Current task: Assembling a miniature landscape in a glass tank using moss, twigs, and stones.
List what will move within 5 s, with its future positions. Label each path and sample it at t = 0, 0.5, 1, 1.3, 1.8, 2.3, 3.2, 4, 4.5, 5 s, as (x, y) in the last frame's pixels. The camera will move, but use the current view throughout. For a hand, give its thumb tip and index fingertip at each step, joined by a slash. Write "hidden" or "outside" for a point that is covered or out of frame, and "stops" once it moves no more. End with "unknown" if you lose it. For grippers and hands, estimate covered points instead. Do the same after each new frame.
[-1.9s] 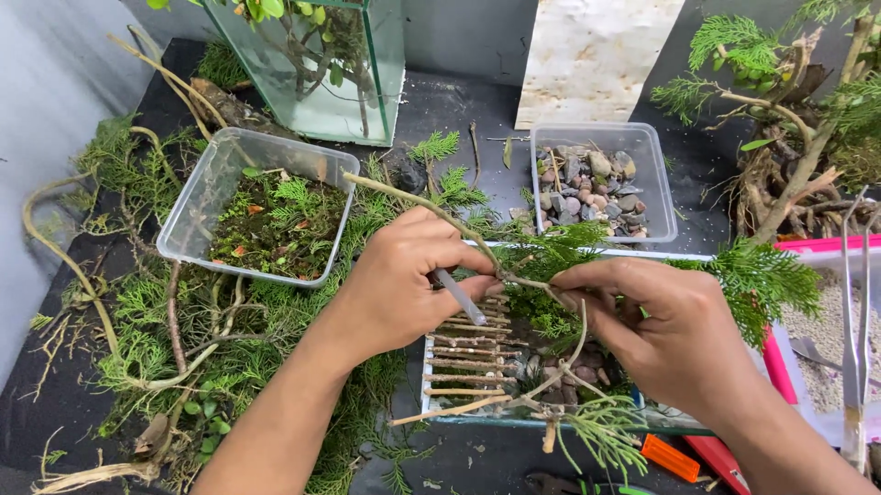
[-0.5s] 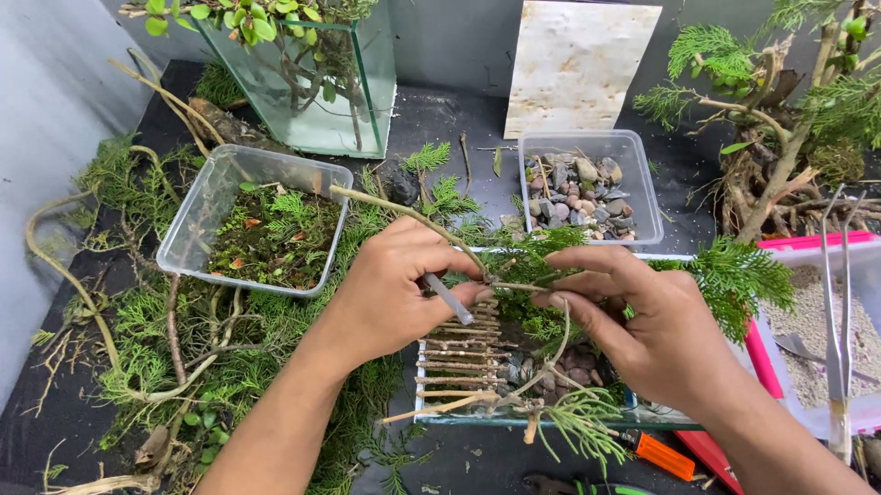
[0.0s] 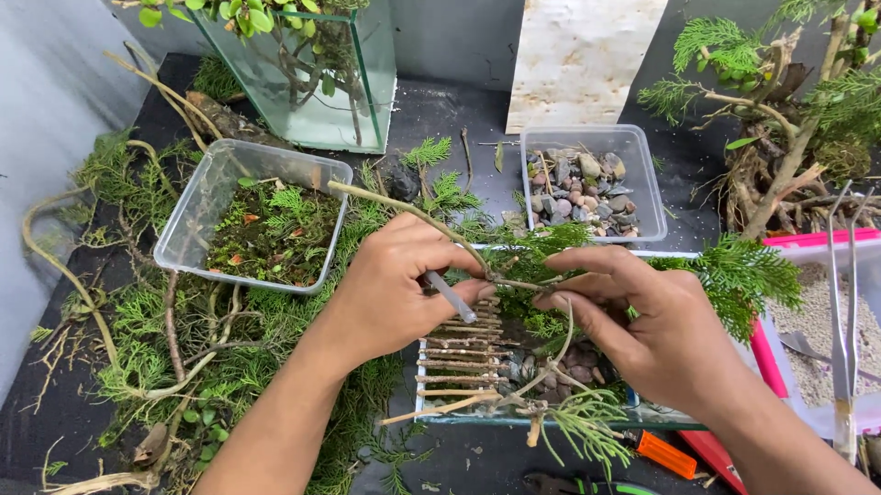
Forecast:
thin translucent glue tube: (452, 297) (452, 297) (453, 296) (454, 297) (453, 297) (454, 296) (434, 281) (386, 285) (208, 362) (113, 440)
short bare twig: (522, 285) (522, 284) (523, 284) (523, 285) (523, 296) (524, 295) (542, 282) (590, 244) (626, 216) outside
left hand: (490, 290)/(481, 281) (490, 290)/(481, 281) (490, 289)/(481, 281) (490, 289)/(481, 281) (486, 288)/(482, 280) (487, 289)/(482, 281) (477, 294)/(475, 263) (450, 280)/(451, 266) (348, 303)/(359, 285) (265, 359)/(278, 343)
right hand: (561, 304)/(547, 263) (564, 297)/(547, 262) (564, 298)/(545, 260) (564, 298)/(547, 259) (558, 320)/(537, 275) (555, 321)/(537, 267) (577, 300)/(555, 266) (590, 289)/(562, 253) (658, 250)/(678, 206) outside/(605, 487)

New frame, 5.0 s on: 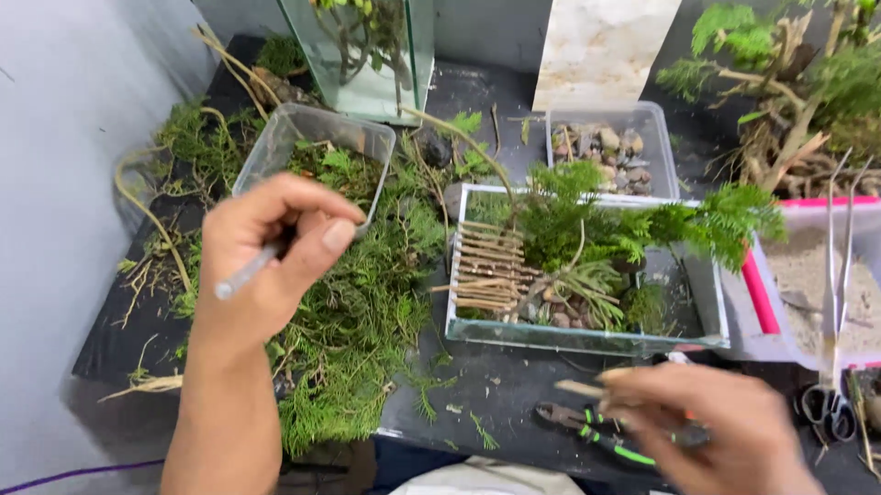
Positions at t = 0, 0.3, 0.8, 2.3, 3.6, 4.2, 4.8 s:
thin translucent glue tube: (248, 272) (306, 365) (398, 377) (265, 364) (324, 294) (349, 386) (372, 236)
short bare twig: (585, 391) (542, 386) (542, 370) stops
green conifer frond: hidden hidden hidden (338, 320) (360, 242) (371, 306) hidden
left hand: (350, 230)/(356, 227) (350, 343)/(351, 328) (405, 358)/(405, 331) (325, 328)/(323, 323) (311, 254)/(316, 235) (348, 340)/(365, 332) (399, 231)/(407, 221)
right hand: (624, 413)/(607, 380) (565, 409)/(556, 374) (553, 409)/(550, 383) (511, 420)/(509, 404) (493, 409)/(485, 389) (497, 413)/(490, 393) (505, 411)/(503, 398)

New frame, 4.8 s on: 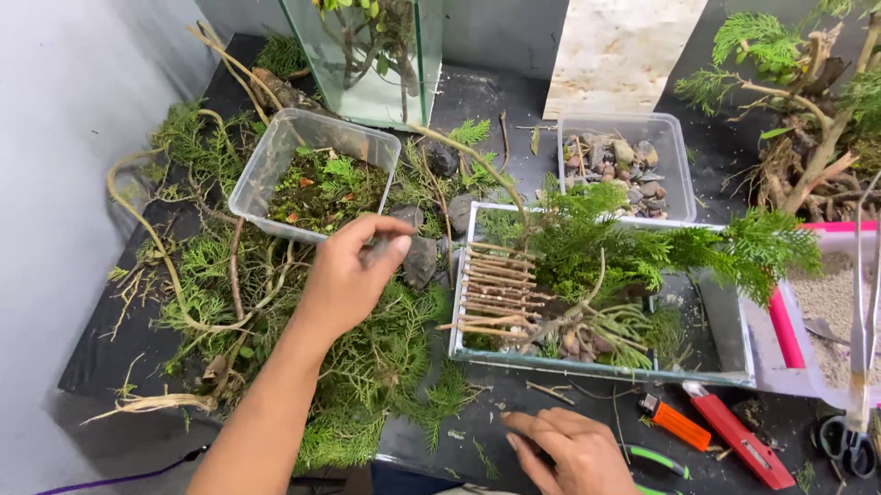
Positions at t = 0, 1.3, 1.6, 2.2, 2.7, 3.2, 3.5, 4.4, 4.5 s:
thin translucent glue tube: (374, 252) (662, 452) (847, 388) hidden hidden (744, 376) (772, 356) (772, 325) (772, 321)
clear plastic tub of moss: (317, 176) (317, 176) (317, 176) (317, 176) (317, 176) (290, 177) (283, 158) (311, 199) (314, 203)
left hand: (403, 247)/(412, 235) outside/(579, 448) (306, 205)/(318, 226) (454, 226)/(479, 206) (468, 198)/(489, 185) (444, 170)/(452, 156) (368, 152)/(362, 138) (232, 237)/(214, 223) (234, 249)/(212, 220)
right hand: (512, 437)/(509, 423) (662, 449)/(626, 421) outside/(875, 337) (830, 349)/(776, 349) (745, 353)/(765, 356) (820, 348)/(766, 350) (804, 337)/(755, 340) (791, 306)/(757, 316) (791, 303)/(756, 316)

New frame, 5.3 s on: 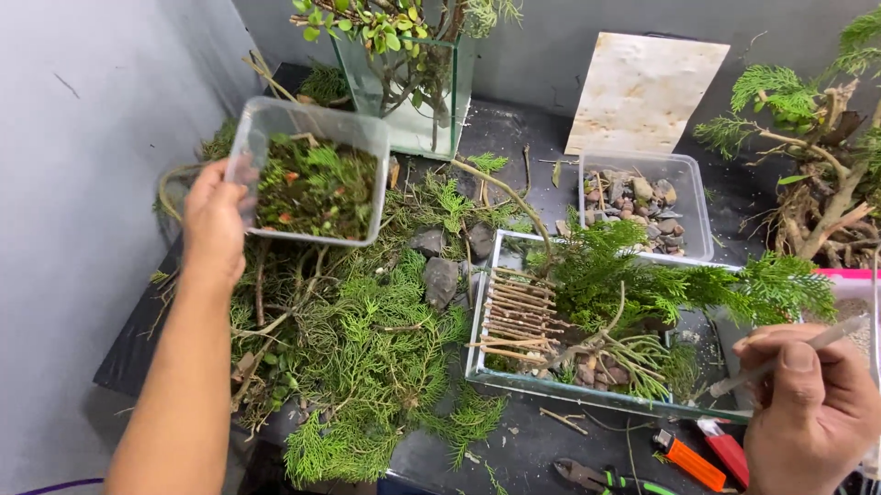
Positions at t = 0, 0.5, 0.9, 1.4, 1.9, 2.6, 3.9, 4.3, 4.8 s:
thin translucent glue tube: (785, 357) (783, 356) (784, 357) (779, 365) (776, 377) (775, 377) (779, 381) (779, 371) (774, 361)
clear plastic tub of moss: (308, 172) (355, 215) (354, 203) stops
wispy olive-green sprig with brown stem: hidden hidden hidden hidden hidden hidden (464, 196) (457, 192) (445, 200)
slender yellow-green stick: hidden hidden hidden hidden hidden hidden (451, 237) (457, 198) (429, 236)
left hand: (242, 190)/(252, 164) (288, 224)/(294, 198) (294, 218)/(290, 194) (372, 241)/(401, 192) (347, 211)/(361, 205) (374, 213)/(397, 200) (456, 172)/(458, 168) (451, 132)/(452, 127) (441, 146)/(445, 142)
right hand: (797, 341)/(762, 348) (794, 340)/(759, 347) (793, 342)/(758, 349) (803, 348)/(767, 354) (812, 359)/(768, 362) (812, 360)/(773, 364) (820, 365)/(771, 367) (809, 354)/(769, 359) (787, 341)/(758, 347)

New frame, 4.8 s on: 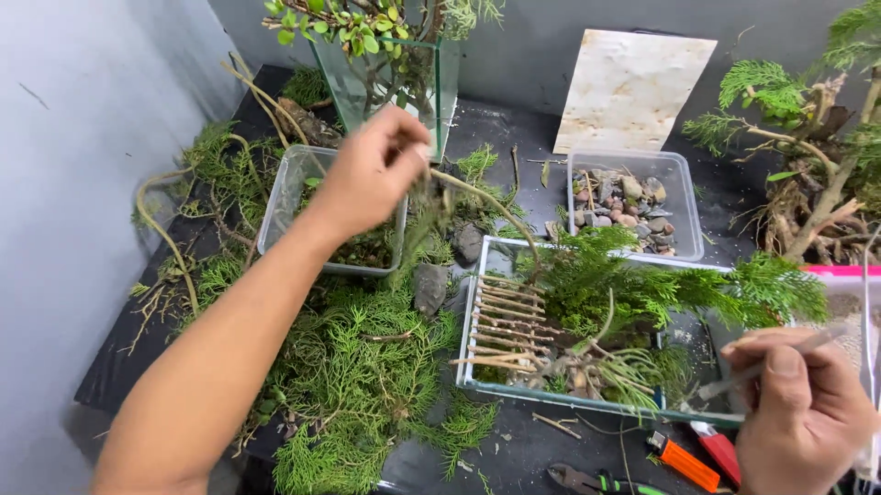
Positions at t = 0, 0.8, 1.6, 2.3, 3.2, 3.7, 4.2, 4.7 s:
thin translucent glue tube: (765, 364) hidden (763, 431) (739, 416) (767, 432) stops
wispy olive-green sprig with brown stem: (429, 206) (320, 379) (387, 438) (587, 479) outside outside outside outside
slender yellow-green stick: (413, 245) (425, 283) stops
left hand: (424, 151)/(428, 147) (240, 378)/(234, 368) (301, 432)/(297, 414) (502, 463)/(493, 450) (541, 489)/(534, 468) outside (566, 492)/outside (566, 479)/(554, 490)
right hand: (779, 344)/(749, 349) (608, 487)/(604, 478) (757, 399)/(739, 406) (741, 375)/(774, 385) outside outside outside (575, 494)/outside

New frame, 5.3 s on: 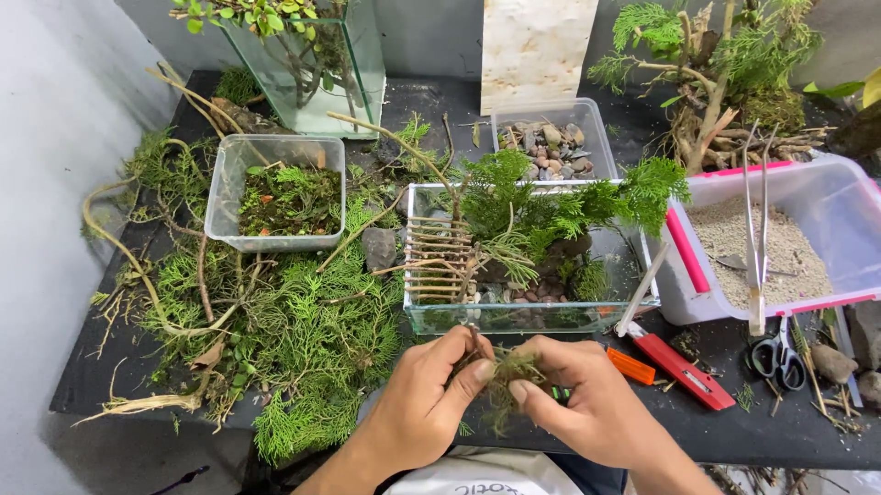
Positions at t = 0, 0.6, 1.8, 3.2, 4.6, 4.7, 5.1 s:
wispy olive-green sprig with brown stem: (507, 380) (508, 380) (472, 365) (498, 397) (487, 393) (483, 392) (474, 389)
left hand: (489, 363)/(489, 369) (494, 361)/(490, 365) (447, 363)/(441, 351) (477, 404)/(469, 402) (467, 396)/(461, 391) (461, 388)/(458, 388) (409, 359)/(419, 361)
right hand: (512, 383)/(509, 388) (512, 378)/(509, 374) (519, 392)/(508, 365) (545, 397)/(530, 361) (520, 383)/(515, 384) (522, 384)/(514, 382) (534, 386)/(524, 375)

